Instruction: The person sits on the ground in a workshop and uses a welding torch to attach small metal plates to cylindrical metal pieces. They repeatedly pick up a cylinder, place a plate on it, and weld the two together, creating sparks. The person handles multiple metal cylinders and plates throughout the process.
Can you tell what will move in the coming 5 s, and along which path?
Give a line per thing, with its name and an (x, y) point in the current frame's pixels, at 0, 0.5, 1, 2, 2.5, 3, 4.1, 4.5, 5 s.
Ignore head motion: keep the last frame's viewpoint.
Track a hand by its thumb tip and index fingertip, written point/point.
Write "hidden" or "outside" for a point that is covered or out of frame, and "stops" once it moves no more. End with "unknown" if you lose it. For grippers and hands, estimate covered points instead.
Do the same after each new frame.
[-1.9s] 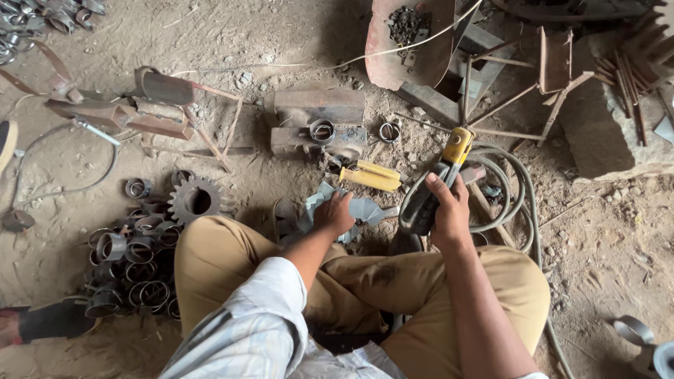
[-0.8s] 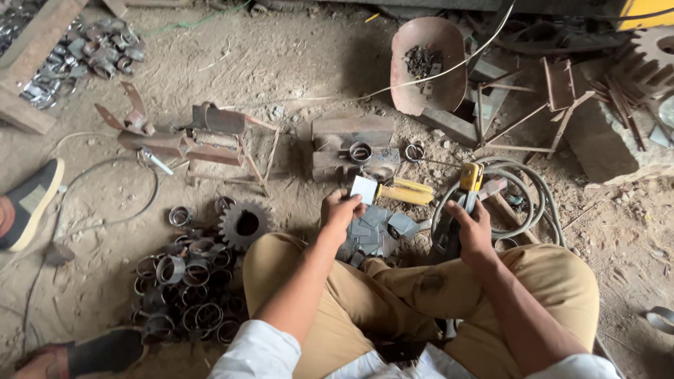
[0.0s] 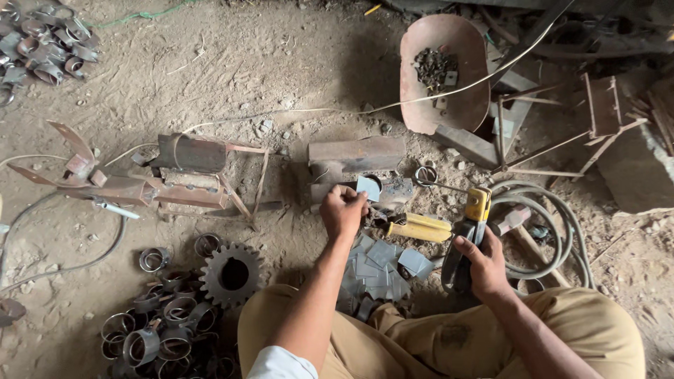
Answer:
left hand: (364, 193)/(357, 196) (367, 191)/(359, 197) (372, 200)/(362, 182) (376, 201)/(359, 166) (373, 209)/(363, 163) (374, 205)/(358, 161) (368, 206)/(356, 163) stops

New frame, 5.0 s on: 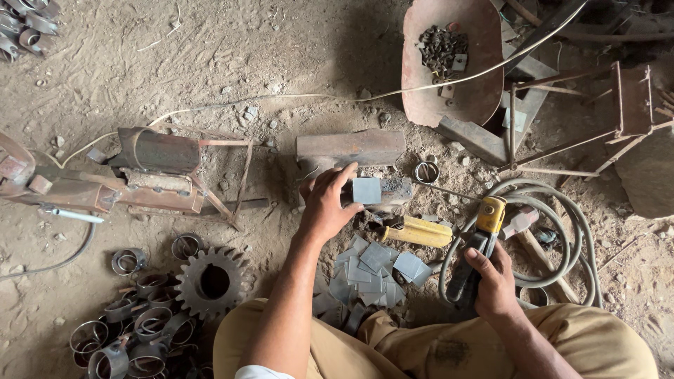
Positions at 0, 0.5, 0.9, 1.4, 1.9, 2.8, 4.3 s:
yellow and black welding electrode holder: (483, 241) (484, 241) (482, 241) (484, 240) (485, 233) (492, 279) (467, 270)
left hand: (362, 209)/(354, 163) (361, 208)/(353, 163) (361, 209)/(352, 163) (363, 210)/(351, 161) (327, 299)/(314, 265) outside outside
right hand: (471, 253)/(470, 242) (471, 253)/(470, 240) (471, 252)/(470, 240) (472, 252)/(471, 241) (466, 239)/(470, 234) (466, 280)/(476, 276) (445, 274)/(453, 268)

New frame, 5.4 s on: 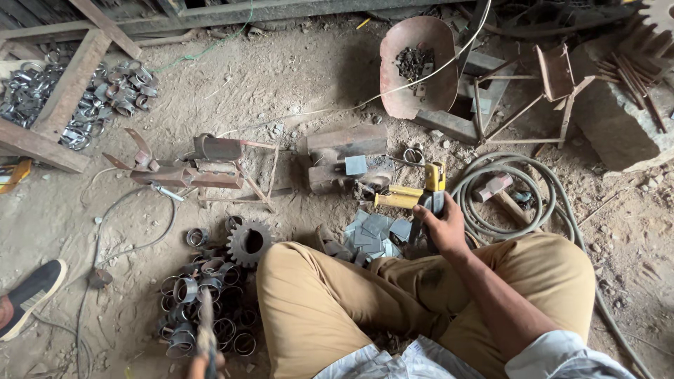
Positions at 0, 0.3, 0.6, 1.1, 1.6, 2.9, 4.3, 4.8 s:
yellow and black welding electrode holder: (433, 198) (426, 185) (420, 181) (413, 181) (408, 189) (408, 188) (408, 172) (400, 176)
dark-handled pliers: (206, 330) (291, 205) (349, 184) stops
left hand: (205, 341)/(207, 335) (288, 226)/(289, 214) (350, 195)/(339, 180) (347, 199)/(336, 186) (346, 197)/(338, 189) (347, 197)/(338, 191) (345, 197)/(335, 191) (347, 195)/(335, 195)
right hand: (416, 207)/(424, 199) (407, 196)/(417, 190) (399, 191)/(410, 187) (397, 193)/(409, 188) (392, 201)/(405, 195) (391, 200)/(403, 195) (391, 183)/(405, 179) (384, 191)/(401, 181)

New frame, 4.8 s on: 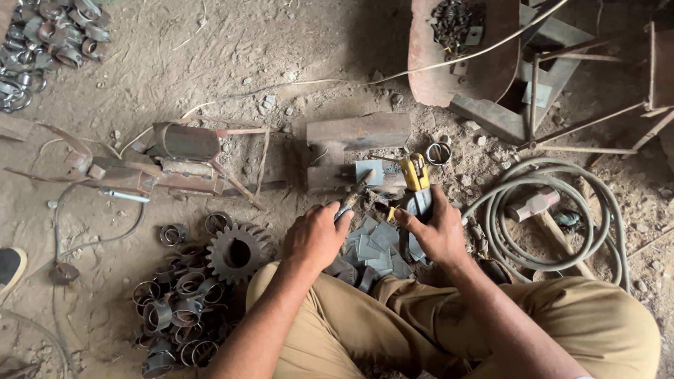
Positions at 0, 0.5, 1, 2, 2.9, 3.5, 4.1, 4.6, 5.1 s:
yellow and black welding electrode holder: (419, 194) (419, 197) (419, 202) (437, 199) (405, 224) (404, 226) (402, 227) (404, 229) (408, 225)
dark-handled pliers: (351, 199) (350, 201) (351, 205) (350, 207) (340, 218) stops
left hand: (349, 212)/(334, 204) (349, 217)/(333, 212) (351, 218)/(337, 209) (350, 220)/(337, 214) (340, 237)/(327, 230) stops
right hand: (397, 213)/(419, 196) (396, 219)/(418, 201) (398, 220)/(419, 194) (412, 212)/(428, 200) (388, 246)/(408, 227) (383, 247)/(403, 226) (384, 249)/(402, 230) (385, 247)/(401, 227) (388, 247)/(409, 230)

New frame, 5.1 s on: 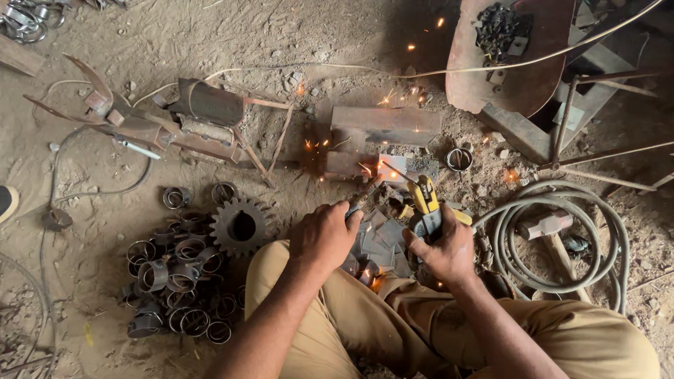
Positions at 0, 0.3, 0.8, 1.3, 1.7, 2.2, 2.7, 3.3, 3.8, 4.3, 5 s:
yellow and black welding electrode holder: (429, 216) (425, 217) (425, 217) (433, 221) (444, 214) (449, 228) (442, 237) (437, 236) stops
dark-handled pliers: (358, 201) (358, 202) (360, 202) (358, 202) (359, 201) (358, 202) (362, 199) (364, 198) (363, 197) (366, 189) (373, 177)
left hand: (359, 216)/(345, 207) (360, 214)/(346, 205) (360, 213)/(344, 211) (360, 216)/(341, 218) (359, 217)/(345, 208) (359, 218)/(344, 210) (360, 213)/(346, 206) (362, 210)/(348, 207) (361, 210)/(348, 205) (363, 199)/(350, 205) (372, 186)/(361, 187)
right hand: (406, 234)/(427, 220) (404, 235)/(426, 221) (403, 236)/(421, 219) (408, 238)/(418, 226) (417, 230)/(433, 214) (425, 245)/(441, 225) (419, 252)/(434, 238) (412, 251)/(432, 236) stops

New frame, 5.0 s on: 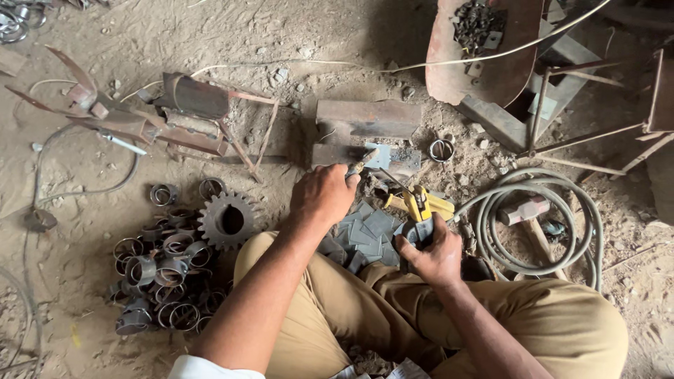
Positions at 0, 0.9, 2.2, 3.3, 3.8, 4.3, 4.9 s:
yellow and black welding electrode holder: (421, 224) (418, 227) (414, 226) (466, 212) (486, 201) (502, 195) (508, 197)
dark-handled pliers: (358, 167) (359, 168) (359, 170) (357, 167) (353, 170) (335, 184) (336, 182)
left hand: (358, 176)/(347, 178) (359, 177)/(349, 174) (360, 177)/(348, 175) (357, 177)/(346, 177) (352, 182)/(341, 181) (328, 208)/(336, 205) (329, 214)/(331, 202)
right hand: (400, 238)/(415, 225) (396, 243)/(415, 223) (394, 239)/(414, 227) (434, 220)/(451, 207) (453, 208)/(469, 202) (468, 200)/(484, 196) (472, 202)/(487, 199)

